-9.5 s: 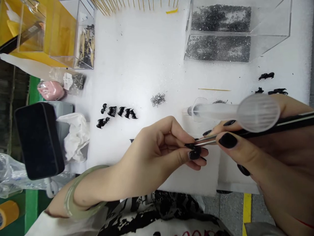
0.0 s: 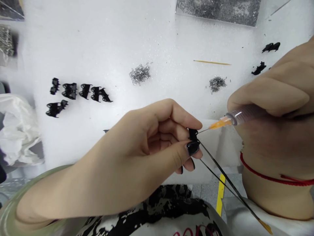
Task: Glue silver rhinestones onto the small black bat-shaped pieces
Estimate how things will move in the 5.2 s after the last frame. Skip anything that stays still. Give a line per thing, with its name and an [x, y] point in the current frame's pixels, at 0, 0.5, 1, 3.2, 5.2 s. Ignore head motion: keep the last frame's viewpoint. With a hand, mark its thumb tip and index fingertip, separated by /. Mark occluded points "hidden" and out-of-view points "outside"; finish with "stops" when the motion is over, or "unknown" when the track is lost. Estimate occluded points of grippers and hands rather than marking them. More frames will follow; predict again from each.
clear glue syringe with orange tip: [255, 113] [271, 90] hidden [248, 49] [248, 49]
metal tweezers with yellow end: [233, 189] [233, 190] [242, 203] hidden hidden
small black bat-shaped piece: [193, 134] [193, 134] [194, 140] [180, 120] [181, 118]
left hand: [194, 143]/[199, 132] [192, 144]/[199, 132] [196, 146]/[199, 138] [193, 121]/[177, 119] [190, 122]/[175, 118]

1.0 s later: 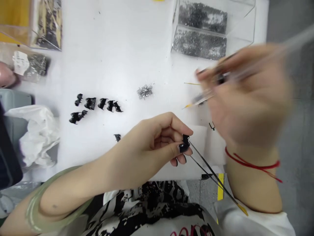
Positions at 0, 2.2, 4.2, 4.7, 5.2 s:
clear glue syringe with orange tip: [243, 73] [218, 80] stops
metal tweezers with yellow end: [217, 180] hidden hidden [221, 103] [263, 132]
small black bat-shaped piece: [186, 140] [176, 125] [176, 124] [177, 126] [174, 124]
left hand: [188, 144]/[189, 138] [184, 126]/[174, 124] [183, 127]/[173, 124] [183, 128]/[174, 125] [183, 130]/[174, 122]

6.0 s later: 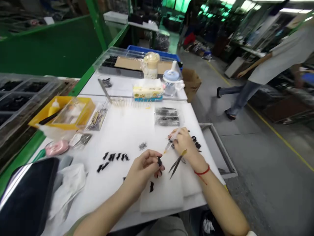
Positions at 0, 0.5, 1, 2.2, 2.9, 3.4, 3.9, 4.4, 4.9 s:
small black bat-shaped piece: [159, 161] [159, 165] [164, 177] [160, 171] stops
left hand: [162, 164]/[160, 158] [164, 165]/[159, 161] [167, 178]/[166, 172] [164, 174]/[163, 167] [162, 173]/[163, 167] [163, 177]/[165, 168] [164, 180]/[162, 171] [166, 182]/[162, 171] [166, 179]/[163, 169]
right hand: [166, 138]/[168, 133] [206, 135]/[208, 129] unknown

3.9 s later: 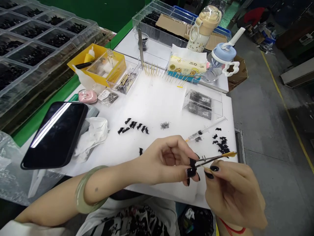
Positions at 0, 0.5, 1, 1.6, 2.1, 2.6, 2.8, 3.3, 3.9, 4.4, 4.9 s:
small black bat-shaped piece: [193, 164] [193, 164] [193, 162] [193, 162] [192, 161] [194, 160] [196, 165] [195, 160] [194, 163] [195, 165] [191, 156]
left hand: [198, 174]/[196, 161] [198, 177]/[197, 162] [197, 172]/[195, 160] [197, 172]/[196, 159] [197, 169]/[196, 159] [196, 161]/[202, 155] [196, 166]/[205, 160] [195, 160]/[202, 156] [197, 173]/[203, 160] [198, 174]/[202, 164] [197, 171]/[198, 156]
right hand: [210, 167]/[208, 172] [209, 167]/[205, 171] [208, 165]/[203, 169] [210, 165]/[204, 170] [207, 165]/[201, 169] [211, 163]/[206, 164] [210, 165]/[207, 166] [211, 167]/[207, 173] [210, 174]/[207, 175] [208, 171]/[205, 182] unknown

